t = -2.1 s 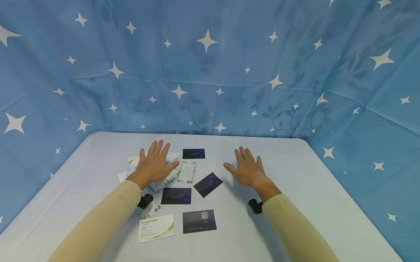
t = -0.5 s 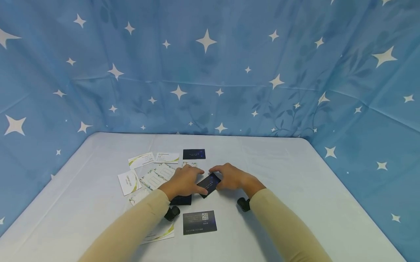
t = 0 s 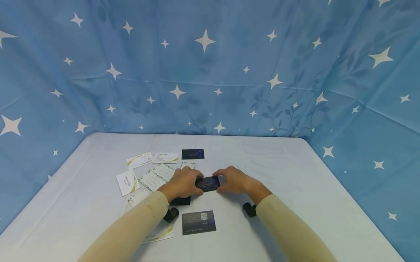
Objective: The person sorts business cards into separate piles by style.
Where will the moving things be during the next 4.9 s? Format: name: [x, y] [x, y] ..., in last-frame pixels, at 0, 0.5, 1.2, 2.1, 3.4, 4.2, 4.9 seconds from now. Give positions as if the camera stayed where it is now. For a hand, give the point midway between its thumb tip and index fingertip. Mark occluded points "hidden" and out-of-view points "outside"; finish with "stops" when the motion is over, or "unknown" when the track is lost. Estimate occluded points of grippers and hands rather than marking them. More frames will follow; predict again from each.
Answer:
dark blue business card: [207, 184] [210, 181] [218, 167] [218, 158] stops
left hand: [207, 186] [208, 183] [214, 169] [214, 158] [208, 165] [195, 206] [194, 222]
right hand: [217, 184] [221, 182] [229, 167] [229, 158] [225, 163] [215, 202] [212, 218]

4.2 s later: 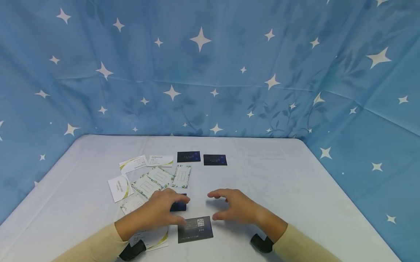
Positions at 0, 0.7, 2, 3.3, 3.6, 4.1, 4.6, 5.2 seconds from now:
dark business card with QR code: [195, 229] [195, 229] [197, 221] [216, 162] [216, 158] stops
left hand: [191, 212] [190, 229] [191, 225] [211, 163] [212, 159] stops
right hand: [212, 207] [209, 224] [210, 220] [227, 162] stops

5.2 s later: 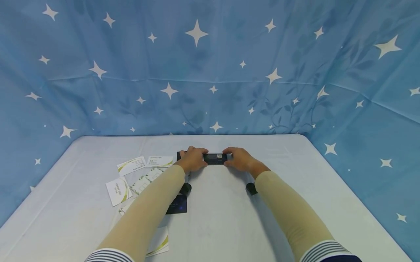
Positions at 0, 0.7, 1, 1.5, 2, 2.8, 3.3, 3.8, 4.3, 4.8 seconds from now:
dark blue business card: [179, 156] [179, 156] [179, 156] [179, 156] [187, 156] [190, 153] [207, 156] [215, 157] stops
left hand: [211, 158] [211, 158] [204, 154] [186, 155] [185, 156] [188, 153] [205, 156] [211, 159] stops
right hand: [227, 158] [227, 158] [223, 154] [206, 154] [201, 155] [204, 152] [222, 155] [228, 156] stops

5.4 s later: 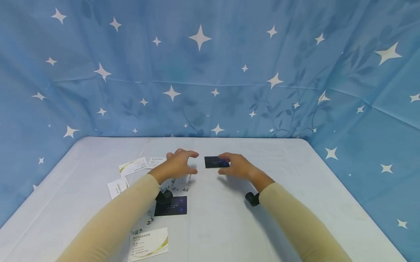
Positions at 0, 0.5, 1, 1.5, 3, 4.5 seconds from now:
dark blue business card: [171, 206] [171, 206] [171, 206] [170, 206] [216, 164] [216, 163]
left hand: [201, 164] [174, 190] [167, 207] [166, 206] [212, 163] [212, 161]
right hand: [221, 165] [202, 184] [185, 204] [183, 208] [227, 163] [228, 162]

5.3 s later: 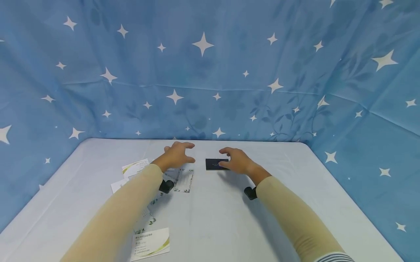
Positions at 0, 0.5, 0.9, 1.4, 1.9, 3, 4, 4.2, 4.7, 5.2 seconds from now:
white business card with gold curve: [164, 165] [164, 165] [164, 165] [162, 164] [176, 158] [188, 165] stops
left hand: [198, 153] [169, 161] [158, 162] [158, 163] [173, 157] [184, 164] [184, 163] [183, 163] [171, 162] [142, 165]
right hand: [222, 157] [195, 161] [179, 165] [175, 164] [190, 158] [202, 165] [201, 164] [201, 164] [186, 162] [168, 164]

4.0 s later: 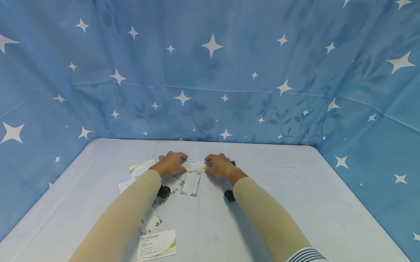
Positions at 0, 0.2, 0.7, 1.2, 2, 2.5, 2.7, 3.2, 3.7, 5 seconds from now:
white business card with gold curve: [145, 167] [145, 167] [145, 167] [145, 167] [155, 170] [164, 168] [171, 166] [190, 163] [195, 165] [195, 165]
left hand: [191, 164] [190, 164] [177, 163] [149, 166] [154, 169] [163, 167] [166, 166] [184, 162] [190, 165] [179, 165]
right hand: [208, 166] [208, 165] [193, 163] [175, 165] [170, 169] [175, 166] [182, 164] [201, 163] [206, 166] [201, 165]

